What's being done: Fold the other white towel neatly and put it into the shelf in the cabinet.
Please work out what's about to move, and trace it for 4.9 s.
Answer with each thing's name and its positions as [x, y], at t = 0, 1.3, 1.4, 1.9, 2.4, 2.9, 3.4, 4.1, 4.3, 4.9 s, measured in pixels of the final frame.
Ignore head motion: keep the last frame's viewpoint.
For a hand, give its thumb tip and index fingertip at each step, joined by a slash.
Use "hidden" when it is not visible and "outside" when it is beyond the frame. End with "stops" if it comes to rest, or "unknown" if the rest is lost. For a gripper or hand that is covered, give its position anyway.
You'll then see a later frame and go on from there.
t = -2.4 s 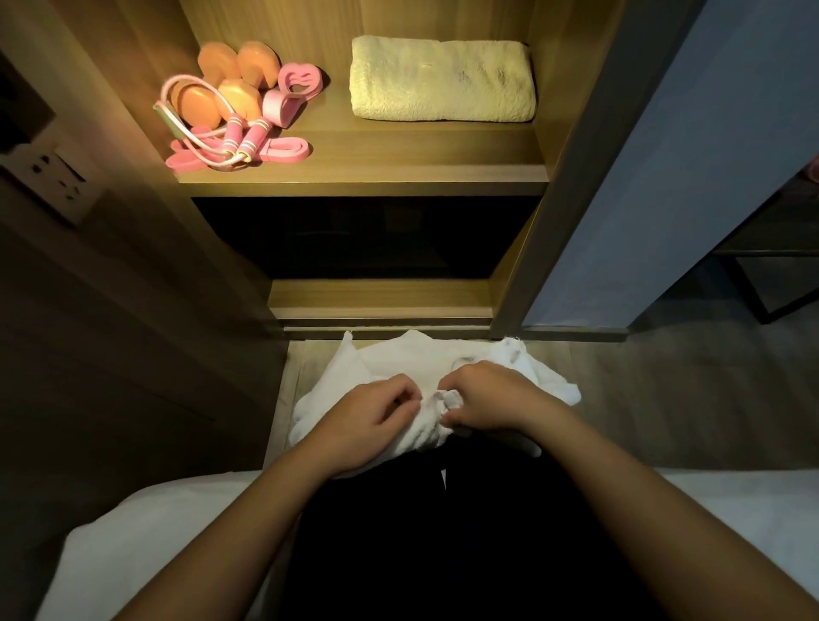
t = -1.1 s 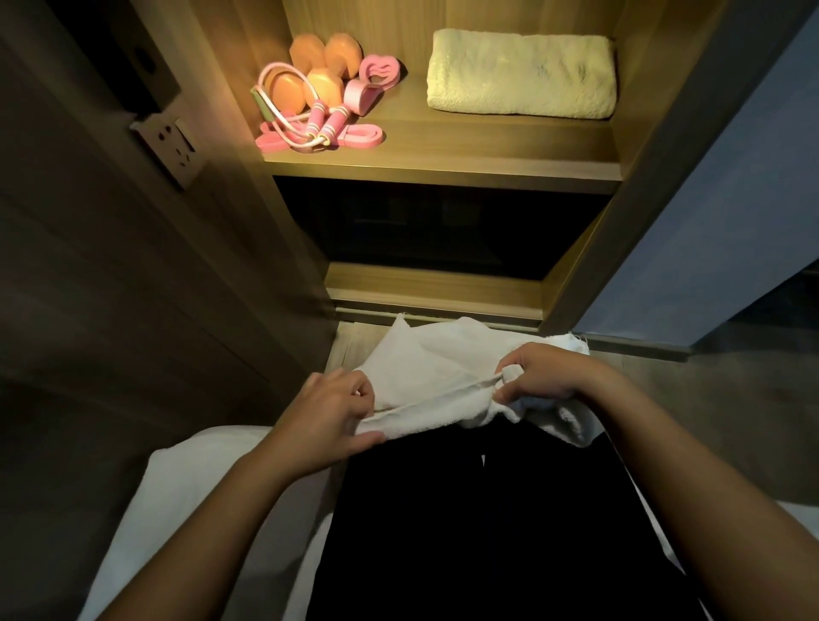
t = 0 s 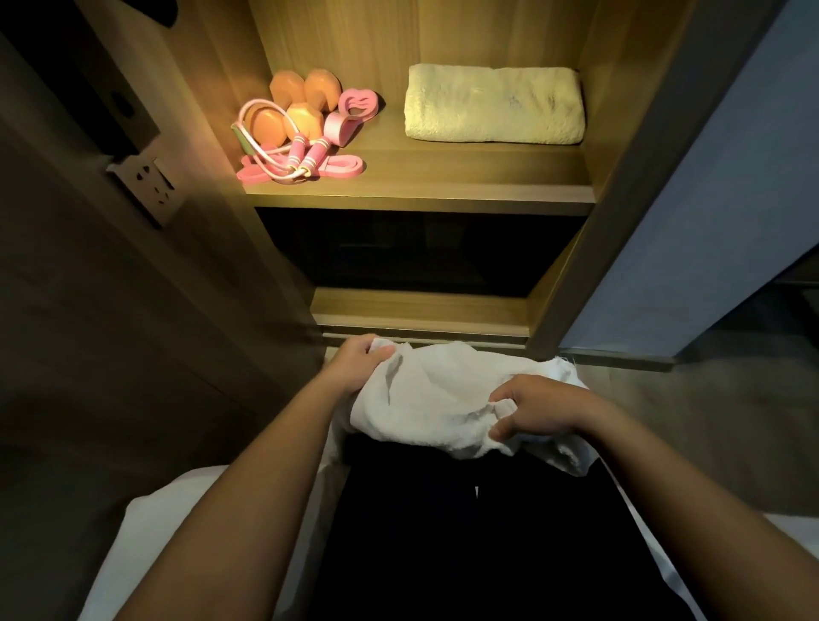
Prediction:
white towel: [454, 399] [458, 407] [461, 407] [467, 407] [461, 404] [465, 406] [466, 405] [462, 407] [461, 408] [471, 408]
left hand: [394, 346]/[396, 350] [450, 387]/[448, 403] [449, 389]/[449, 403] [454, 393]/[456, 399] [427, 374]/[421, 390] [454, 371]/[447, 370] [461, 374]/[460, 371] [463, 381]/[462, 367] [466, 377]/[464, 370] [462, 374]/[463, 378]
right hand: [486, 430]/[493, 419] [469, 377]/[461, 373] [467, 372]/[464, 362] [465, 367]/[474, 375] [467, 372]/[458, 376] [466, 373]/[455, 378] [467, 372]/[464, 386] [469, 385]/[462, 401] [471, 383]/[464, 399] [521, 389]/[518, 401]

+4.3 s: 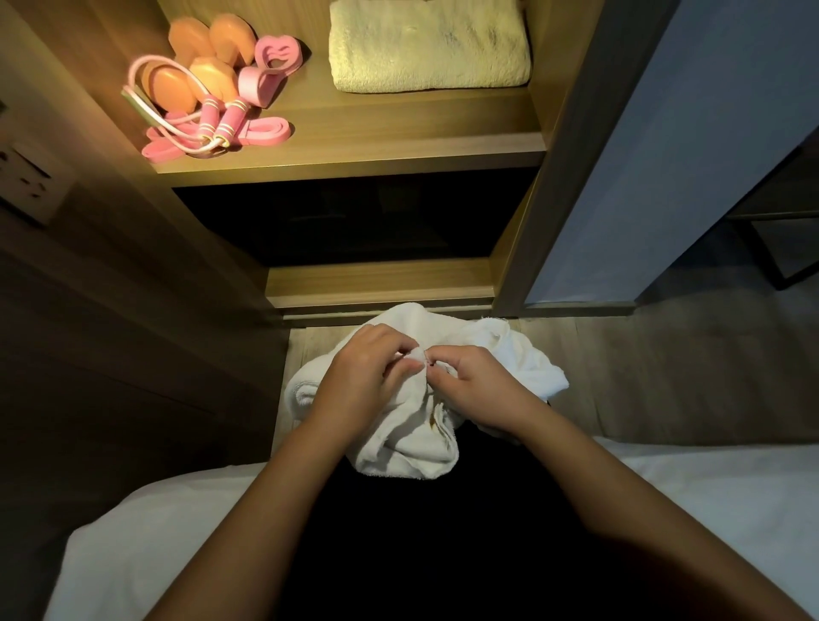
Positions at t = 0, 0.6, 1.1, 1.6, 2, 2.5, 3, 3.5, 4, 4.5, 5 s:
white towel: [416, 392] [425, 392] [422, 399] [424, 400] [425, 401] [421, 400] [433, 395] [404, 310] [413, 214] [391, 203] [400, 238]
left hand: [418, 359]/[415, 351] [414, 356]/[414, 361] [436, 372]/[448, 373] [435, 372]/[449, 373] [434, 372]/[448, 370] [435, 374]/[448, 374] [424, 381]/[424, 381] [144, 137]/[162, 155] outside outside outside
right hand: [424, 365]/[418, 382] [475, 366]/[472, 380] [466, 367]/[460, 363] [445, 372]/[457, 375] [450, 369]/[460, 374] [441, 374]/[451, 373] [444, 383]/[448, 381] [619, 109]/[624, 128] outside outside outside

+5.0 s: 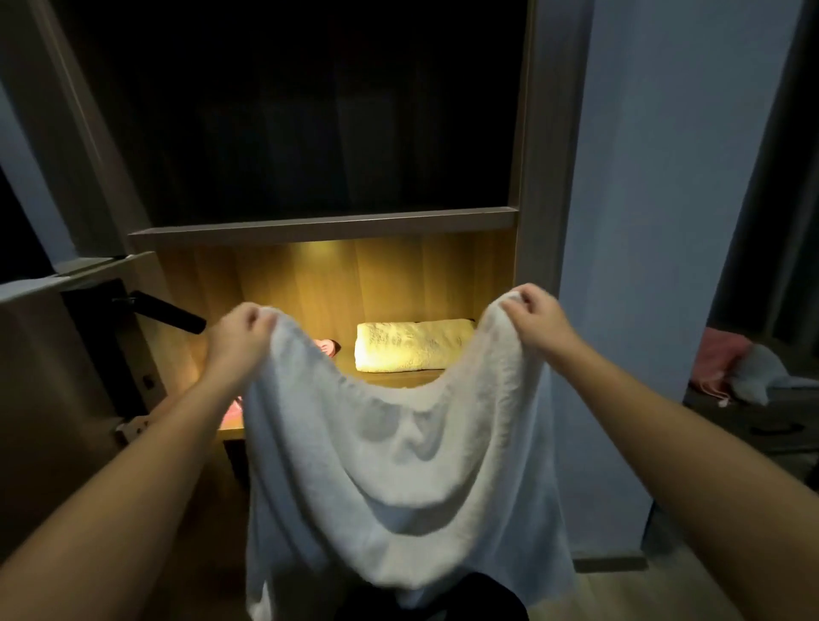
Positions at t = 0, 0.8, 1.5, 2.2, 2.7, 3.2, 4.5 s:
white towel: [403, 474] [422, 454] [455, 433] [435, 432] [443, 447] [422, 478] [433, 497]
left hand: [269, 310]/[275, 325] [361, 469]/[355, 457] [281, 559]/[285, 561] [392, 424]/[383, 372] [341, 562]/[341, 538] [254, 585]/[249, 578] [208, 614]/outside
right hand: [505, 298]/[502, 303] [439, 298]/[439, 297] [437, 309]/[443, 308] [447, 283]/[444, 279] [459, 293]/[459, 286] [476, 311]/[479, 303] [514, 334]/[519, 330]

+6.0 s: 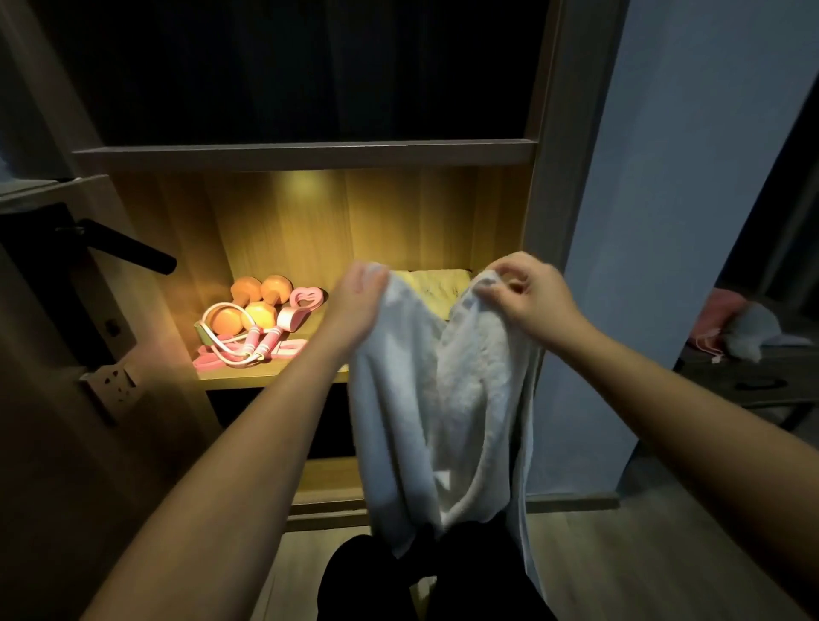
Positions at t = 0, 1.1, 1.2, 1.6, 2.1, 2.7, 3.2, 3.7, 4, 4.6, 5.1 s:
white towel: [442, 410] [415, 404] [413, 405] [415, 412] [417, 418] [414, 432] [416, 425] [401, 420] [397, 433] [411, 414] [389, 414]
left hand: [385, 267]/[385, 284] [359, 239]/[365, 255] [348, 238]/[352, 254] [349, 242]/[355, 254] [409, 279]/[417, 290] [438, 314]/[428, 329] [195, 321]/[185, 328] [148, 312]/[146, 324] [158, 341]/[156, 347] [136, 319]/[141, 326] [106, 316]/[112, 328]
right hand: [476, 283]/[476, 278] [486, 434]/[480, 425] [511, 454]/[501, 449] [575, 519]/[570, 521] [464, 359]/[464, 327] [438, 303]/[432, 314] [611, 308]/[628, 321] [625, 290]/[626, 295] [627, 297]/[621, 291] [639, 277]/[634, 287] [628, 273]/[624, 276]

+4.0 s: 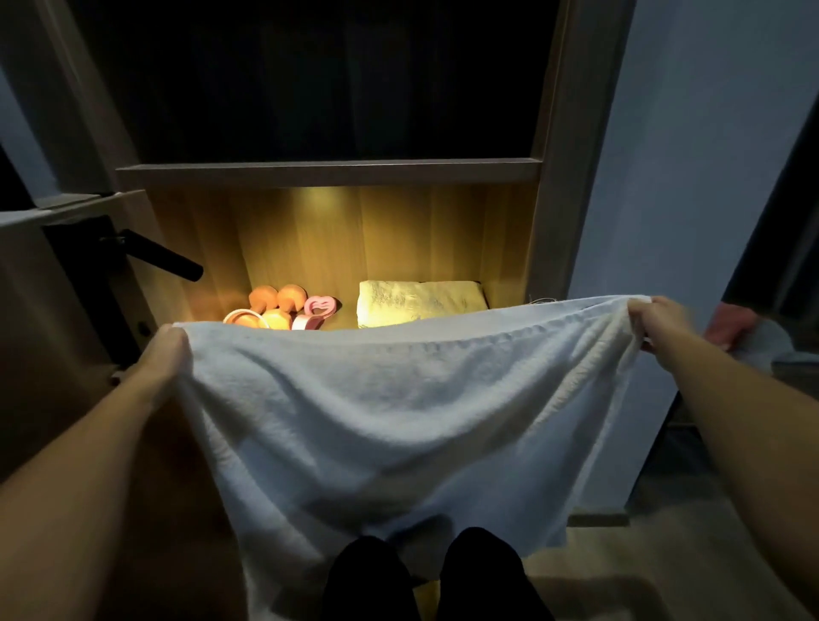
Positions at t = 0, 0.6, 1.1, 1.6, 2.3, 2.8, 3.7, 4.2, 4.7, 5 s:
white towel: [403, 435] [418, 417] [396, 416] [398, 421] [413, 431] [424, 436] [424, 456] [407, 423] [424, 296] [425, 274]
left hand: [184, 342]/[181, 349] [165, 321]/[169, 328] [140, 318]/[143, 330] [142, 323]/[145, 338] [319, 306]/[324, 298] [398, 308]/[404, 321] [409, 345]/[408, 344] [419, 304]/[396, 326] [374, 233]/[366, 235] [362, 124]/[364, 124]
right hand: [629, 309]/[623, 304] [640, 291]/[636, 300] [629, 286]/[626, 289] [623, 299]/[621, 303] [487, 276]/[487, 281] [421, 294]/[419, 302] [424, 338]/[413, 343] [419, 323]/[411, 313] [491, 130]/[489, 128] [535, 66]/[531, 65]

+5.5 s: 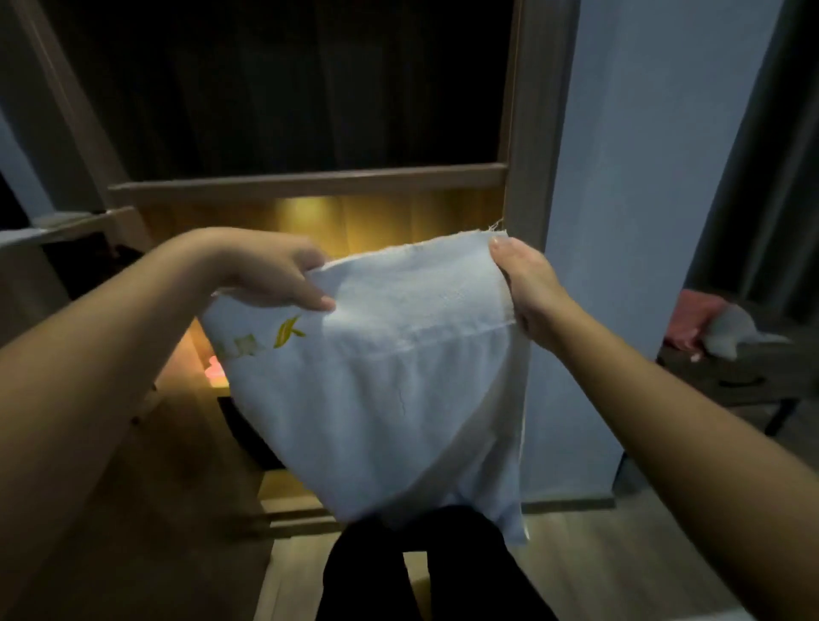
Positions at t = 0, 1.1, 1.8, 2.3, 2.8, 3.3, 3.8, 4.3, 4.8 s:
white towel: [397, 378] [430, 613] [427, 614] [418, 617] [407, 492] [416, 387] [418, 386] [445, 389] [439, 382]
left hand: [329, 309]/[323, 306] [365, 553]/[358, 583] [335, 604]/[335, 594] [311, 612]/[314, 616] [294, 459]/[296, 447] [276, 287]/[267, 311] [284, 357]/[291, 348] [312, 406]/[318, 386] [303, 366]/[313, 348]
right hand: [490, 239]/[469, 252] [499, 514]/[501, 515] [490, 514]/[494, 505] [490, 514]/[493, 505] [500, 393]/[497, 391] [548, 242]/[534, 241] [525, 249]/[512, 250] [542, 246]/[525, 247] [538, 239]/[524, 243]

